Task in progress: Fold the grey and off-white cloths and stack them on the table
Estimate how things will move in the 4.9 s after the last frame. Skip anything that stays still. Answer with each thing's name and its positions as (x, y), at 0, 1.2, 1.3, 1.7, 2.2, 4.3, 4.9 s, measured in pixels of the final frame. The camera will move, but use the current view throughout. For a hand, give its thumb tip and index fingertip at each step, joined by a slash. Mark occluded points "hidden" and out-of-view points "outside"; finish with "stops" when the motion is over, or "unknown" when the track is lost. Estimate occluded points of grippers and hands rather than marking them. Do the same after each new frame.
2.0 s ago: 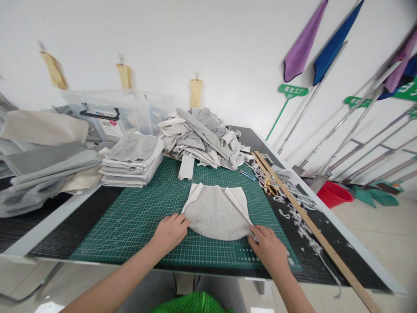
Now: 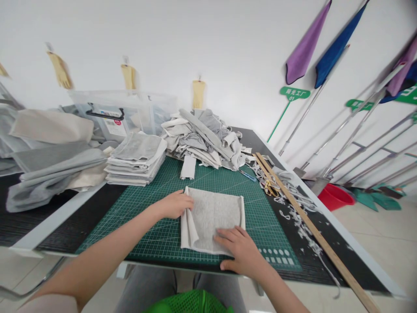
light grey rectangular cloth: (212, 221) (220, 220) (219, 223) (218, 222) (217, 219) (148, 103) (143, 144)
left hand: (182, 211)/(191, 213) (186, 246)/(196, 246) (186, 246)/(197, 248) (199, 215)/(201, 212) (204, 203)/(206, 194) (136, 91)/(135, 90) (128, 164)/(142, 154)
right hand: (222, 269)/(215, 240) (249, 251)/(245, 253) (250, 252)/(245, 252) (247, 227)/(245, 220) (239, 205)/(238, 201) (224, 220)/(220, 226) (223, 220)/(220, 227)

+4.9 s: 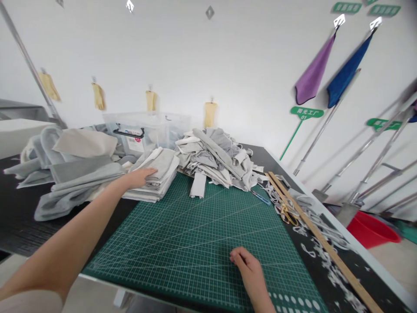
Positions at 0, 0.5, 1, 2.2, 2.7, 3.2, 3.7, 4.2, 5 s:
long grey cloth with curled edges: (199, 184) (199, 184) (201, 183) (198, 186) (195, 197) (198, 234) (177, 232) (204, 242) (203, 243)
left hand: (143, 180)/(156, 171) (191, 194)/(198, 192) (202, 183)/(196, 178) (199, 191)/(199, 187) (194, 208)/(195, 203) (192, 259)/(196, 254) (181, 242)/(175, 222) (204, 275)/(214, 254) (198, 213)/(199, 213)

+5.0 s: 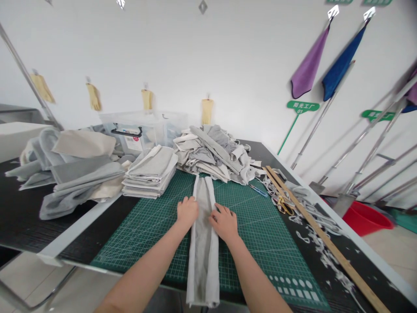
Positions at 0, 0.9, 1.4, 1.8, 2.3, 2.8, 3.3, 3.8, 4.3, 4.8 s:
long grey cloth with curled edges: (204, 233) (224, 231) (223, 233) (224, 236) (229, 240) (227, 198) (223, 209) (221, 225) (226, 227) (228, 236)
left hand: (198, 206)/(199, 206) (212, 259)/(207, 248) (212, 251)/(210, 247) (215, 266)/(211, 266) (207, 205)/(209, 204) (199, 183)/(200, 179) (183, 208)/(188, 209) (195, 194)/(198, 194) (209, 213)/(208, 211) (212, 211)/(218, 208)
right hand: (212, 217)/(213, 218) (231, 205)/(229, 206) (224, 212)/(222, 209) (231, 207)/(231, 206) (230, 218)/(234, 213) (265, 190)/(265, 187) (271, 231)/(260, 227) (251, 210)/(250, 211) (212, 259)/(207, 237) (219, 263)/(216, 259)

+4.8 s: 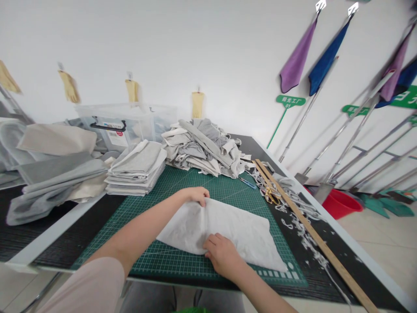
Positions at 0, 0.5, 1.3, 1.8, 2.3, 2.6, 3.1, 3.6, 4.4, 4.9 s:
long grey cloth with curled edges: (217, 228) (219, 225) (220, 214) (217, 212) (209, 225) (206, 236) (204, 236) (203, 250) (203, 239) (174, 218)
left hand: (202, 205)/(208, 202) (204, 195)/(208, 193) (215, 187)/(219, 190) (195, 175)/(197, 177) (173, 234)/(176, 236) (170, 243)/(171, 245) (171, 261)/(181, 240) (197, 276)/(197, 275) (183, 260)/(185, 269) (191, 261)/(188, 234)
right hand: (208, 254)/(206, 251) (209, 254)/(207, 252) (229, 208)/(229, 188) (254, 207)/(247, 202) (240, 252)/(239, 250) (246, 258)/(239, 256) (243, 269)/(236, 253) (217, 278)/(213, 275) (217, 243)/(215, 229) (187, 247)/(183, 236)

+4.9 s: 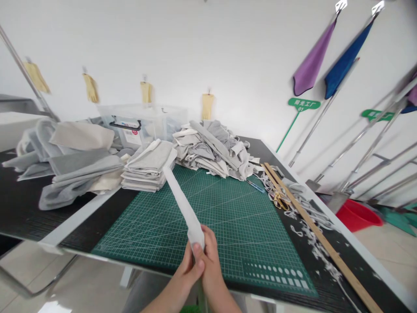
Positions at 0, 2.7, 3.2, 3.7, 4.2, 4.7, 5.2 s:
long grey cloth with curled edges: (188, 213) (60, 146) (67, 150) stops
left hand: (200, 257)/(197, 231) (103, 159)/(100, 162) unknown

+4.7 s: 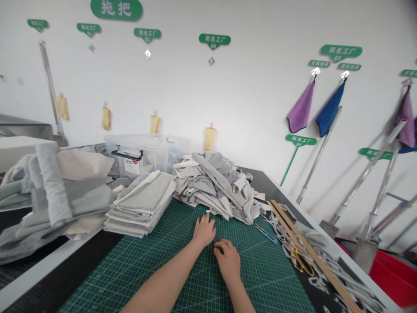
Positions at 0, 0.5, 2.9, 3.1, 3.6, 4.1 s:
small darker grey cloth: hidden hidden (205, 227) (202, 232) (206, 243) (203, 242)
left hand: (214, 228)/(215, 220) (219, 221)/(225, 208) (198, 214)/(199, 218) (194, 223)/(196, 219) (206, 239)/(204, 244) (178, 226)/(179, 218)
right hand: (219, 248)/(215, 246) (220, 247)/(215, 246) (220, 246)/(217, 242) (219, 247)/(218, 237) (218, 251)/(216, 235) (229, 249)/(225, 237)

